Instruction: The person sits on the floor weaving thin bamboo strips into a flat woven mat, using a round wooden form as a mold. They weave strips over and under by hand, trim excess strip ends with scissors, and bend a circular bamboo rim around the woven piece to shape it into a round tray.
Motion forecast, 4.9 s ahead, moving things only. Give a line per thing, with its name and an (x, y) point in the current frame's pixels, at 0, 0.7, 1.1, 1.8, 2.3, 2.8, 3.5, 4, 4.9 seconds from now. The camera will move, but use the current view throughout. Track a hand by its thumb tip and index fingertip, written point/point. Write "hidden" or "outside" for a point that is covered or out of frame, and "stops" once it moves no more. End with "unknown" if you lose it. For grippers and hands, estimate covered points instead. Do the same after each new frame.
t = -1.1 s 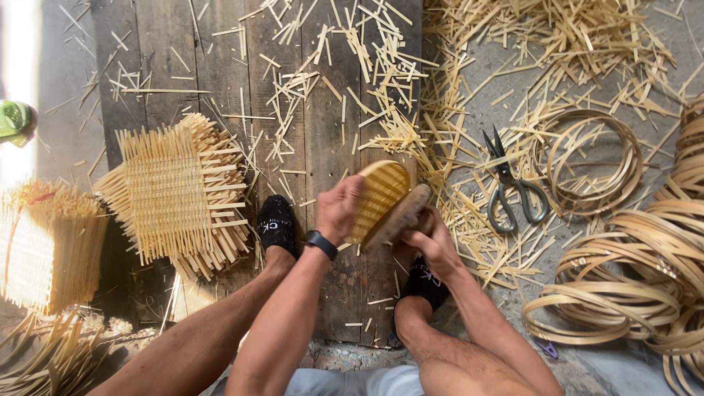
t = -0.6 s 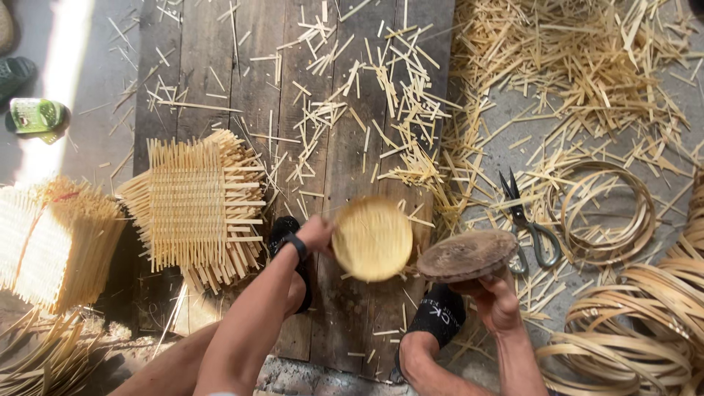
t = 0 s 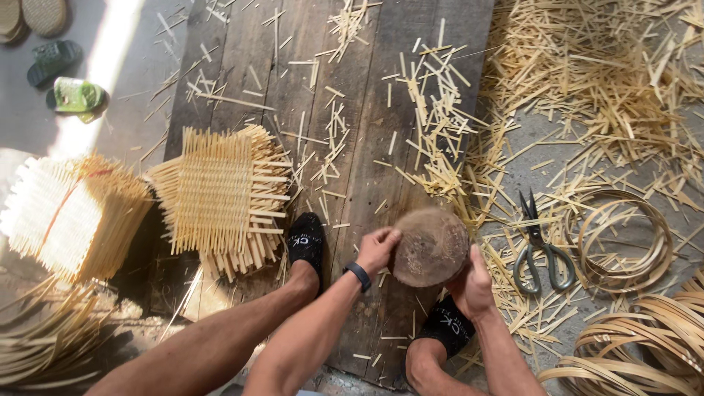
round wooden mold: (429, 247) (404, 225) (404, 225) (404, 225) (404, 225) hidden hidden hidden hidden
square woven bamboo mat: (216, 191) (204, 186) (183, 143) (233, 170) (251, 123) (422, 215) (410, 232) (408, 235) (403, 236)
square woven bamboo mat: hidden hidden (227, 182) (250, 170) (264, 162) (250, 163) stops
left hand: (401, 232)/(401, 228) (268, 188)/(270, 183) (170, 154)/(175, 153) (279, 200)/(297, 194) (242, 140)/(248, 144) (387, 261)/(398, 257) (385, 265)/(416, 229) (384, 270)/(412, 235) (376, 281)/(405, 238)
right hand: (471, 244)/(444, 232) (424, 242)/(418, 242) (443, 252)/(430, 252) (453, 261)/(441, 260) (450, 263)/(437, 263) (490, 246)/(456, 236) (439, 244)/(445, 234) (437, 247)/(444, 239) (582, 281)/(584, 283)

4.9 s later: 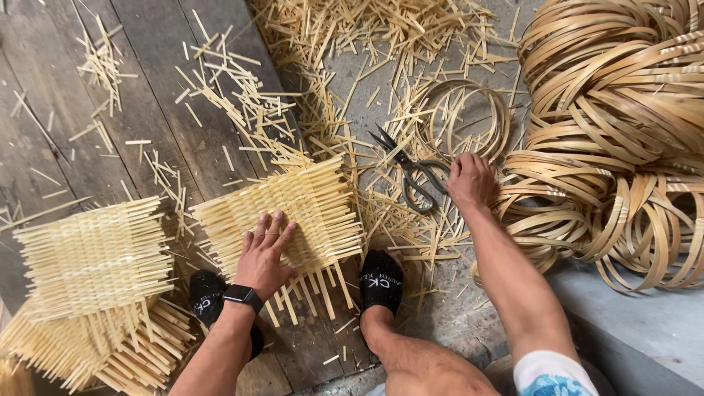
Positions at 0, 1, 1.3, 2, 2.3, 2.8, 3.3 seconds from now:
circular bamboo rim: (500, 225) (357, 331) (349, 312) (293, 268) (288, 264) (284, 232) (291, 216)
left hand: (294, 274)/(293, 220) (269, 233)/(311, 254) (240, 220)/(270, 273) (225, 220)/(229, 235) (225, 218)/(224, 240) (225, 214)/(232, 221) (250, 224)/(243, 218)
right hand: (453, 160)/(455, 160) (300, 287)/(297, 274) (277, 274)/(276, 269) (316, 191)/(313, 217) (316, 194)/(315, 221) (324, 202)/(324, 202) (324, 198)/(322, 187)

